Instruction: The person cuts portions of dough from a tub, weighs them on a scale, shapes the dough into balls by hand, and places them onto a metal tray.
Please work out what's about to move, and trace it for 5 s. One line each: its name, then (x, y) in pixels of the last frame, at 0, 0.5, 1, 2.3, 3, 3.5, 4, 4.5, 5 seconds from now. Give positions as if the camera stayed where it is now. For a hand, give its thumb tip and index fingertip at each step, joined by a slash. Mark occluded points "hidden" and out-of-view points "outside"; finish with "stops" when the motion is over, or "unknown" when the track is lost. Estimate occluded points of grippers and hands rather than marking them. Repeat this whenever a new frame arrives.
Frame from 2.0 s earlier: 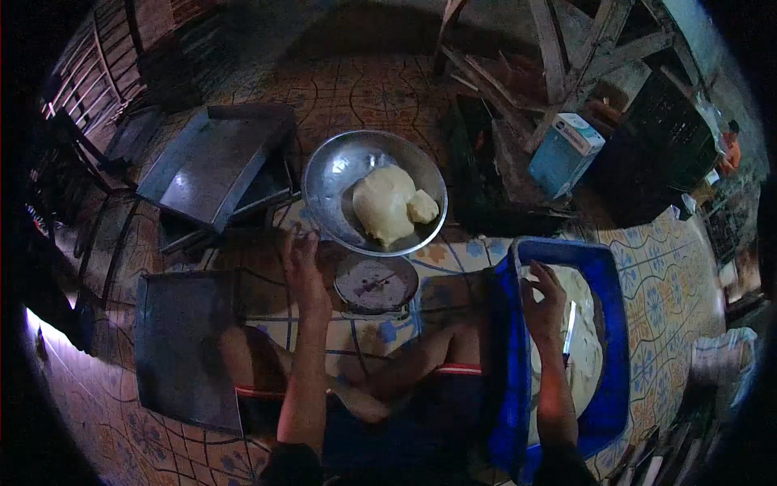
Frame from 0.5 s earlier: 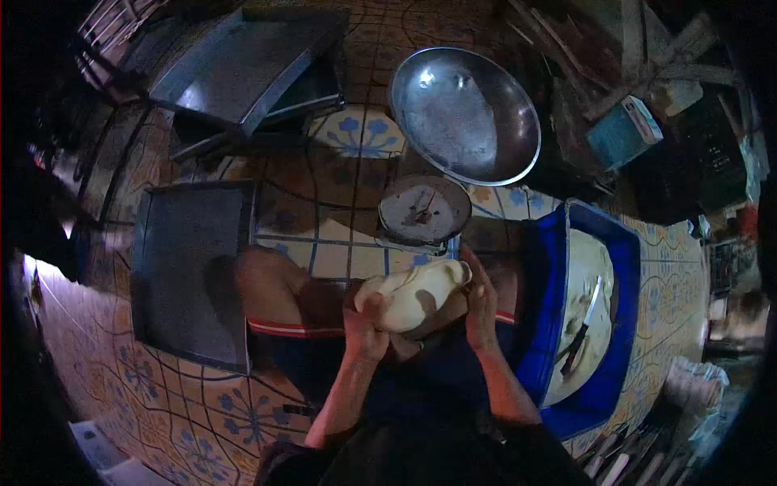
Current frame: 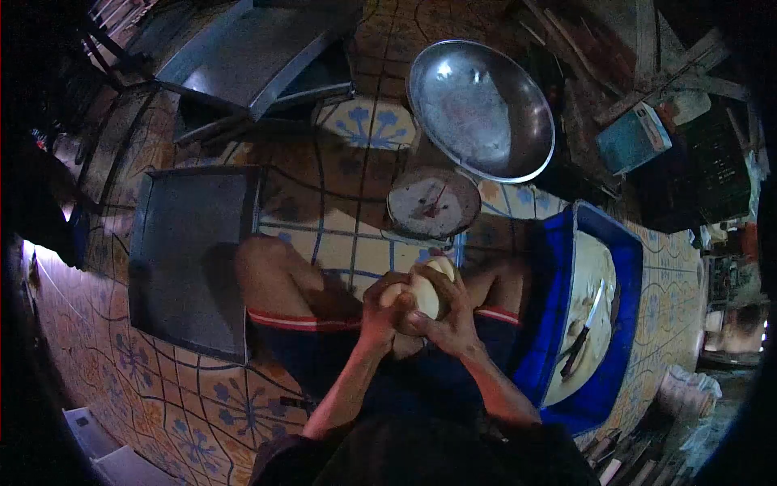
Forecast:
knife with dark handle: (586, 327) (586, 327) (586, 327) hidden (592, 320) (619, 361) (577, 375) (552, 339) (526, 366)
pale dough portion: (416, 293) (408, 299) (395, 300) (232, 192) (232, 192) (232, 192) hidden hidden hidden
pale dough portion: hidden hidden hidden hidden hidden hidden (566, 362) (605, 315) (639, 265)
left hand: (376, 277)/(382, 269) (371, 272)/(388, 260) (341, 288)/(337, 242) (260, 258)/(239, 235) (512, 268)/(518, 257) (586, 360)/(612, 332) (578, 367)/(589, 356) (632, 331)/(644, 316) (676, 294)/(695, 271)
right hand: (412, 296)/(426, 279) (409, 281)/(414, 279) (388, 284)/(387, 276) (236, 240)/(238, 213) (600, 331)/(605, 322) (618, 360)/(621, 357) (583, 393)/(592, 384) (578, 353)/(586, 336) (572, 394)/(565, 375)

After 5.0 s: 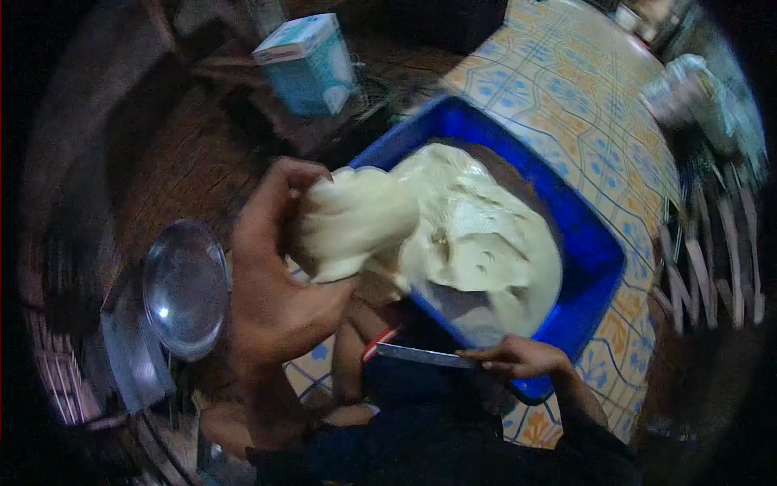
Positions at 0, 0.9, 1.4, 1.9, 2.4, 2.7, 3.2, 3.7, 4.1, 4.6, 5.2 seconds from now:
knife with dark handle: (439, 358) (413, 275) (410, 273) (506, 245) (458, 338) (425, 269) (453, 250) (475, 238) (476, 238) (474, 335) (396, 277)
pale dough portion: (352, 227) (196, 277) stops
small dough piece: hidden hidden hidden hidden (402, 256) (187, 294) hidden hidden hidden hidden hidden
left hand: (364, 253)/(339, 186) (163, 360)/(151, 357) (316, 363)/(315, 359) (450, 276)/(448, 270) (409, 255)/(393, 234) (170, 305)/(177, 279) (282, 320)/(279, 315) (449, 292)/(444, 289) (465, 287)/(461, 282) (458, 264)/(454, 261) (172, 313)/(153, 308)
right hand: (485, 366)/(464, 351) (446, 294)/(439, 269) (447, 294)/(439, 273) (519, 273)/(520, 248) (475, 331)/(463, 310) (458, 289)/(453, 269) (475, 271)/(475, 248) (495, 263)/(494, 241) (496, 262)/(494, 241) (493, 333)/(488, 318) (430, 293)/(424, 269)

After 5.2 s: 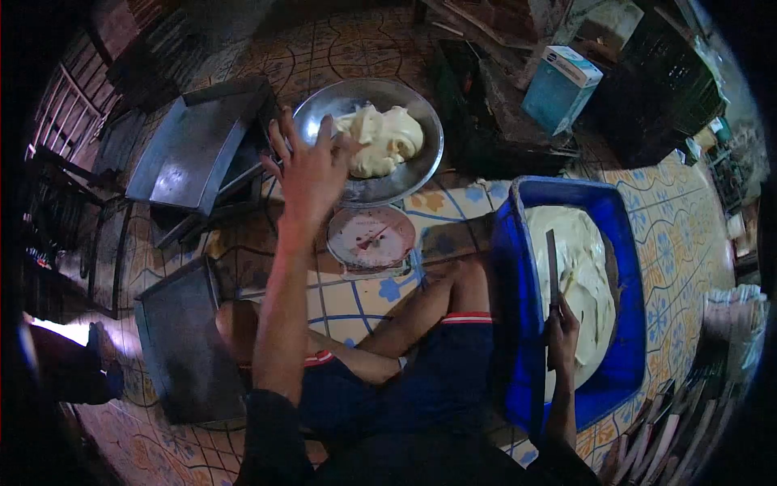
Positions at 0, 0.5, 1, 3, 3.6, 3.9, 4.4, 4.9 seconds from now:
knife with dark handle: (554, 277) (573, 291) (565, 290) (580, 315) stops
pale dough portion: (381, 140) (381, 140) (381, 140) (361, 300) (391, 336) (376, 333) (386, 341) (387, 345)
left hand: (348, 142)/(323, 119) (560, 321)/(558, 309) (552, 327)/(550, 317) (275, 285)/(313, 259) (347, 320)/(353, 321) (330, 309)/(349, 293) (324, 314)/(350, 308) (355, 324)/(357, 309)
right hand: (550, 307)/(554, 288) (563, 326)/(574, 304) (561, 327)/(569, 308) (377, 269)/(356, 256) (399, 320)/(400, 296) (391, 304)/(395, 296) (380, 303)/(381, 305) (353, 324)/(353, 314)

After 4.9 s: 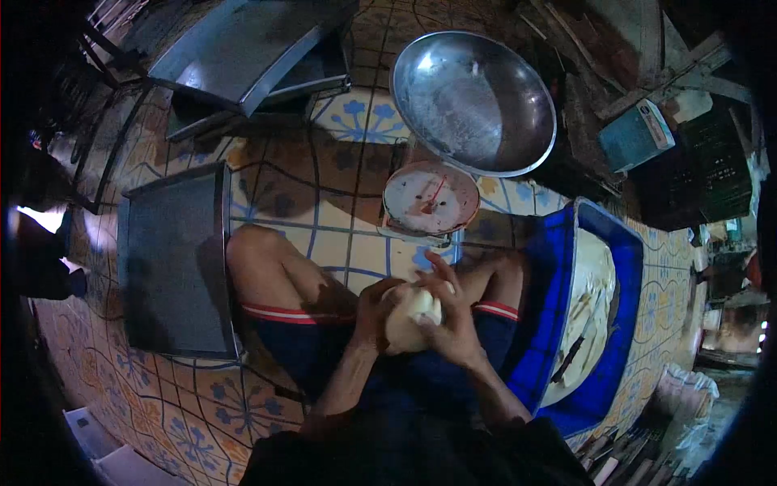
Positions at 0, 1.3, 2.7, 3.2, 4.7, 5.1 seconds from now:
pale dough portion: (410, 316) (200, 194) stops
left hand: (405, 291)/(406, 274) (155, 286)/(157, 256) (428, 155)/(401, 136) (408, 101)/(404, 78) (527, 281)/(518, 248) (611, 281)/(608, 258)
right hand: (423, 295)/(421, 283) (197, 214)/(197, 193) (629, 232)/(605, 213) (454, 157)/(435, 111) (602, 327)/(599, 254) (592, 347)/(584, 316)

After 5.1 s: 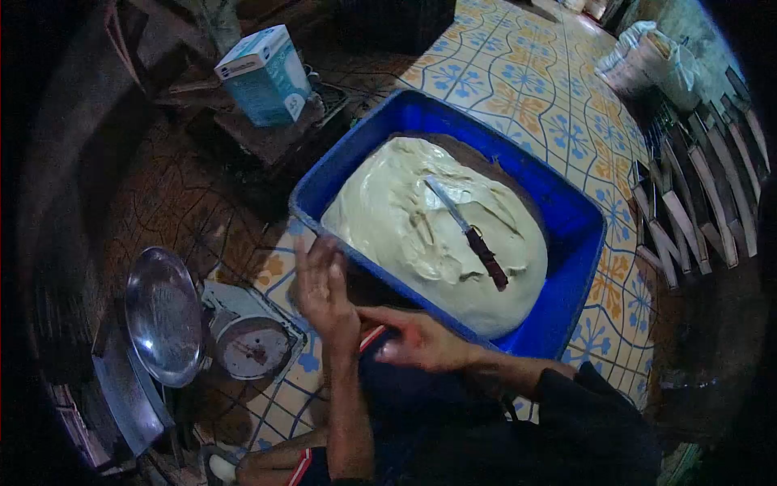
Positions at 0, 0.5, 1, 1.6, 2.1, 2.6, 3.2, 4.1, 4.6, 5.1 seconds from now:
knife with dark handle: (469, 232) (463, 214) (471, 192) (407, 261) (362, 267) (380, 231) (461, 210) (403, 239) (408, 242) (394, 251)
pale dough portion: hidden hidden (433, 215) (394, 202) (158, 265) (170, 322) stops
left hand: (328, 262)/(312, 241) (443, 223)/(421, 188) (433, 218)/(426, 191) (414, 208)/(394, 177) (157, 299)/(129, 250) (153, 340)/(135, 329) (416, 253)/(412, 241) (245, 296)/(218, 272) (187, 379)/(185, 379) (387, 356)/(383, 354)
right hand: (387, 337)/(363, 306) (494, 245)/(495, 223) (488, 222)/(483, 202) (421, 258)/(407, 241) (417, 295)/(392, 272) (406, 268)/(400, 246) (469, 241)/(467, 220) (436, 282)/(425, 259) (432, 274)/(424, 253) (424, 279)/(415, 258)

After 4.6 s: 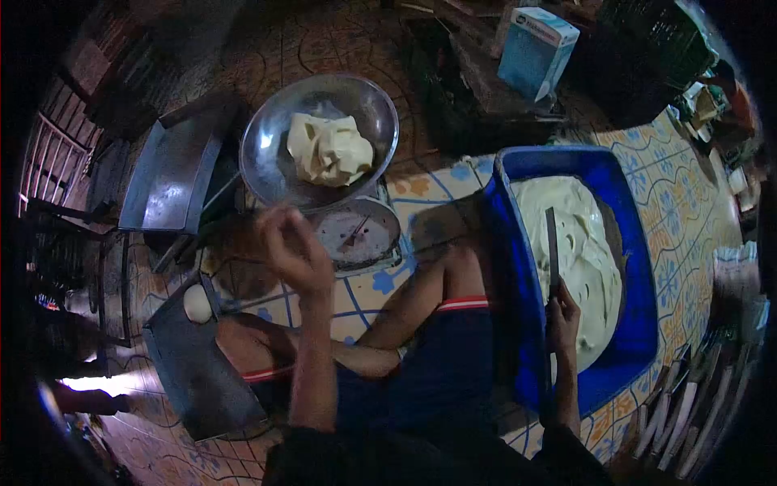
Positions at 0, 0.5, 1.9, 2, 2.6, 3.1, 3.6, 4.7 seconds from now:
knife with dark handle: (554, 260) (541, 258) (538, 241) (543, 244) (542, 249) (590, 254) (559, 303) hidden
pale dough portion: (329, 151) (329, 151) (329, 151) (329, 151) (329, 151) (329, 151) (329, 151) (307, 132)
left hand: (309, 210)/(303, 208) (487, 330)/(484, 327) (337, 123)/(331, 122) (301, 138)/(291, 139) (355, 259)/(360, 257) (549, 275)/(550, 266) (555, 252)/(557, 243) (269, 168)/(269, 167)
right hand: (553, 296)/(556, 277) (547, 295)/(550, 275) (547, 284)/(550, 263) (547, 284)/(548, 266) (544, 288)/(546, 268) (579, 287)/(588, 269) (563, 314)/(557, 297) (317, 75)/(307, 71)

